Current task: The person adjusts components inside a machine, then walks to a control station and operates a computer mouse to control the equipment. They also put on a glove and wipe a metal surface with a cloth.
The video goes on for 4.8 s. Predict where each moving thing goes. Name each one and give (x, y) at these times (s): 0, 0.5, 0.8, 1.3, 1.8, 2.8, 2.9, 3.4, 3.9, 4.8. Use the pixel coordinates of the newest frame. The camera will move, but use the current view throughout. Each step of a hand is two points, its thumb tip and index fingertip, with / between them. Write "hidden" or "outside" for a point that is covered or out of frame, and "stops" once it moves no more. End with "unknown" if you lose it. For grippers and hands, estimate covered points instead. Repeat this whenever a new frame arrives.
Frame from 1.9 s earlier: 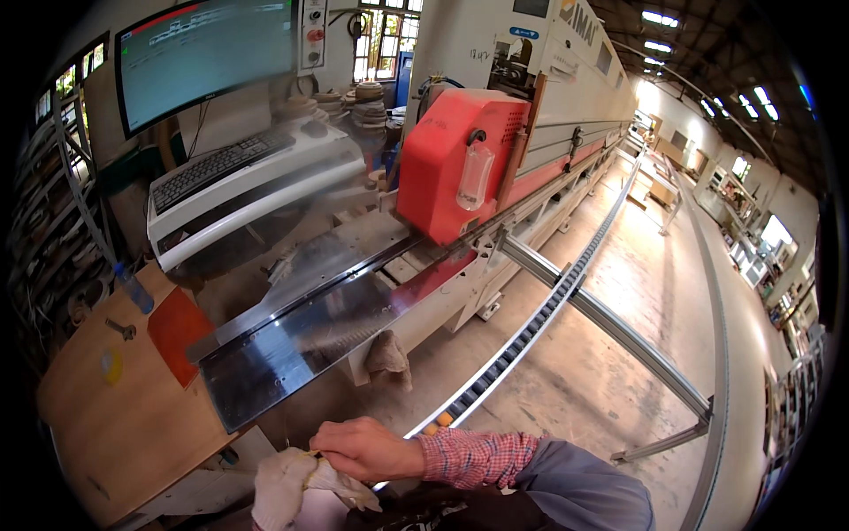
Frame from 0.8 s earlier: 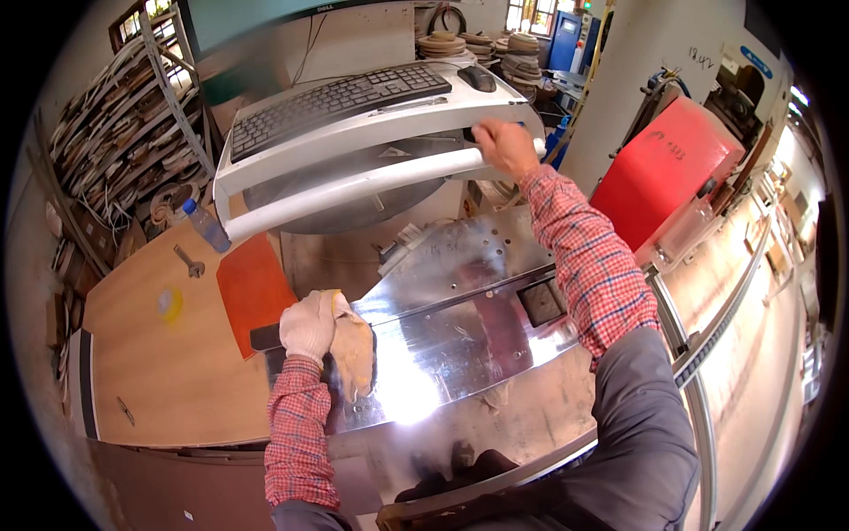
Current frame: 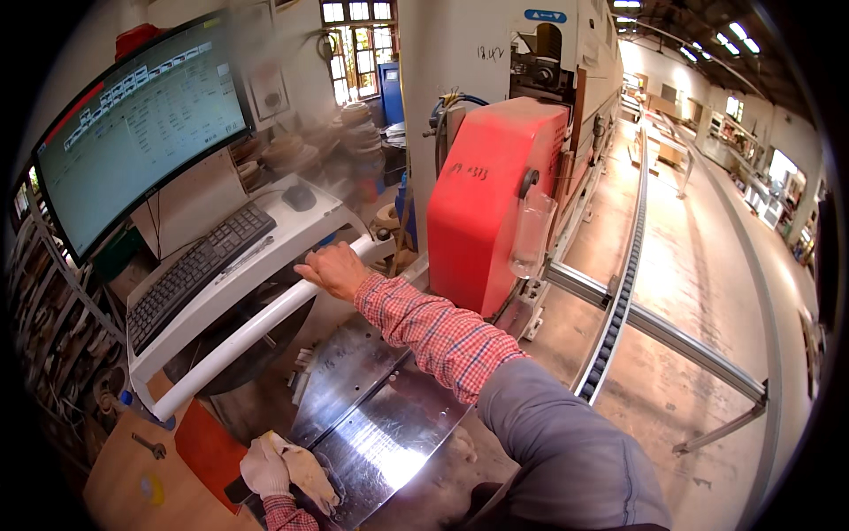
white control console with handle bar: (239, 283) (215, 299) stops
right hand: (297, 270)/(316, 270) (290, 201)/(292, 194) (288, 204)/(297, 181) (290, 198)/(291, 183) stops

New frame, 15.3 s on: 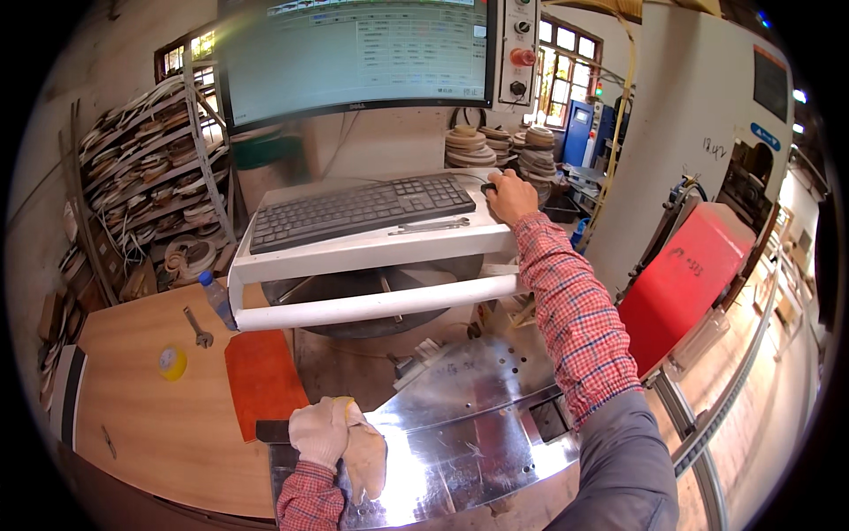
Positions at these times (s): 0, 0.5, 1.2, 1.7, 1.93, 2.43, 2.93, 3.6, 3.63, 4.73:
right hand: (489, 191)/(491, 182) (488, 191)/(490, 183) (487, 193)/(484, 183) (485, 194)/(484, 183) (484, 191)/(483, 187) (490, 191)/(492, 182) (490, 192)/(491, 184) (485, 190)/(482, 181) (484, 190)/(482, 182) (476, 191)/(472, 184)

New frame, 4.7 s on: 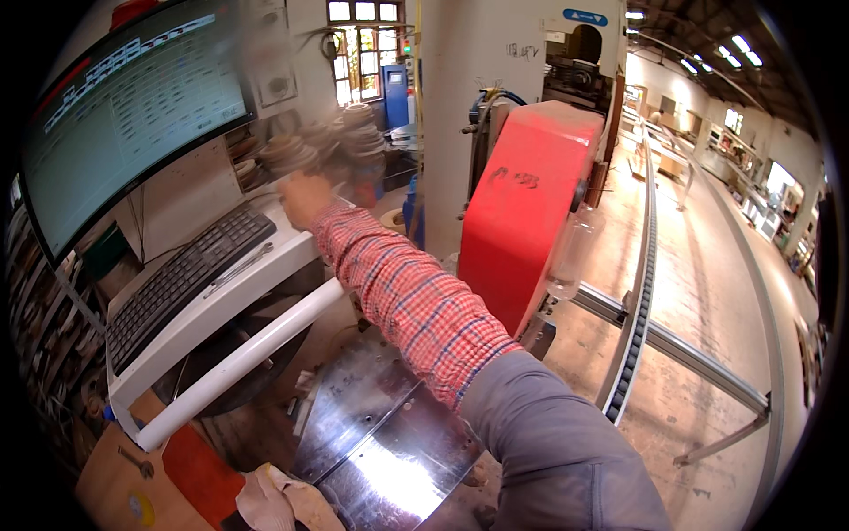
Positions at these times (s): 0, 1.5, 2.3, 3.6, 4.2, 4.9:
black computer mouse: (293, 195) (306, 187) (304, 191) (306, 190) (307, 188) (327, 182)
left hand: (262, 471)/(266, 476) (267, 466)/(270, 471) (264, 466)/(268, 470) (270, 468)/(273, 478) (270, 466)/(272, 472) (279, 467)/(276, 468)
right hand: (289, 199)/(284, 193) (297, 197)/(295, 188) (296, 196)/(295, 185) (301, 194)/(303, 185) (302, 192)/(304, 183) (313, 188)/(313, 182)

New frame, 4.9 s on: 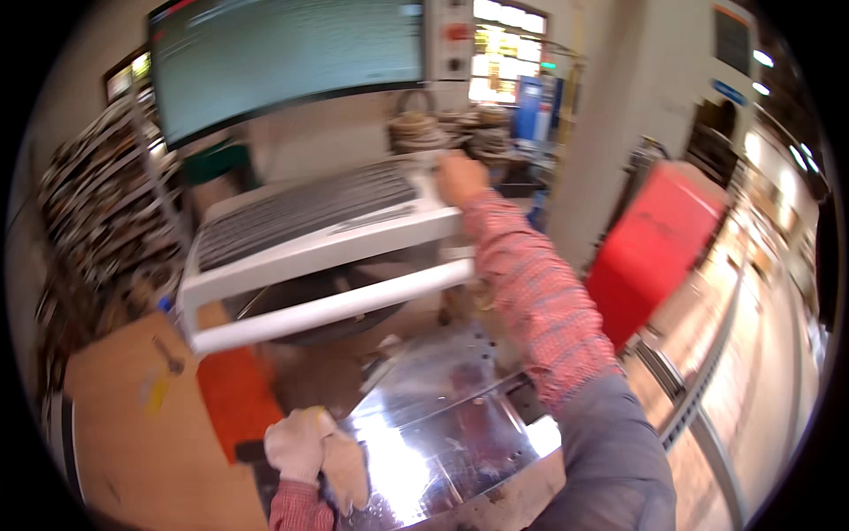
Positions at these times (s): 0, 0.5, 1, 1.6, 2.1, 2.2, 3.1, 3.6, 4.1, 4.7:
black computer mouse: (447, 173) (425, 174) (437, 177) (427, 171) stops
right hand: (434, 174)/(434, 169) (420, 179)/(418, 170) (430, 176)/(431, 172) (422, 176)/(423, 168) (419, 176)/(420, 168) (418, 176)/(419, 169) stops

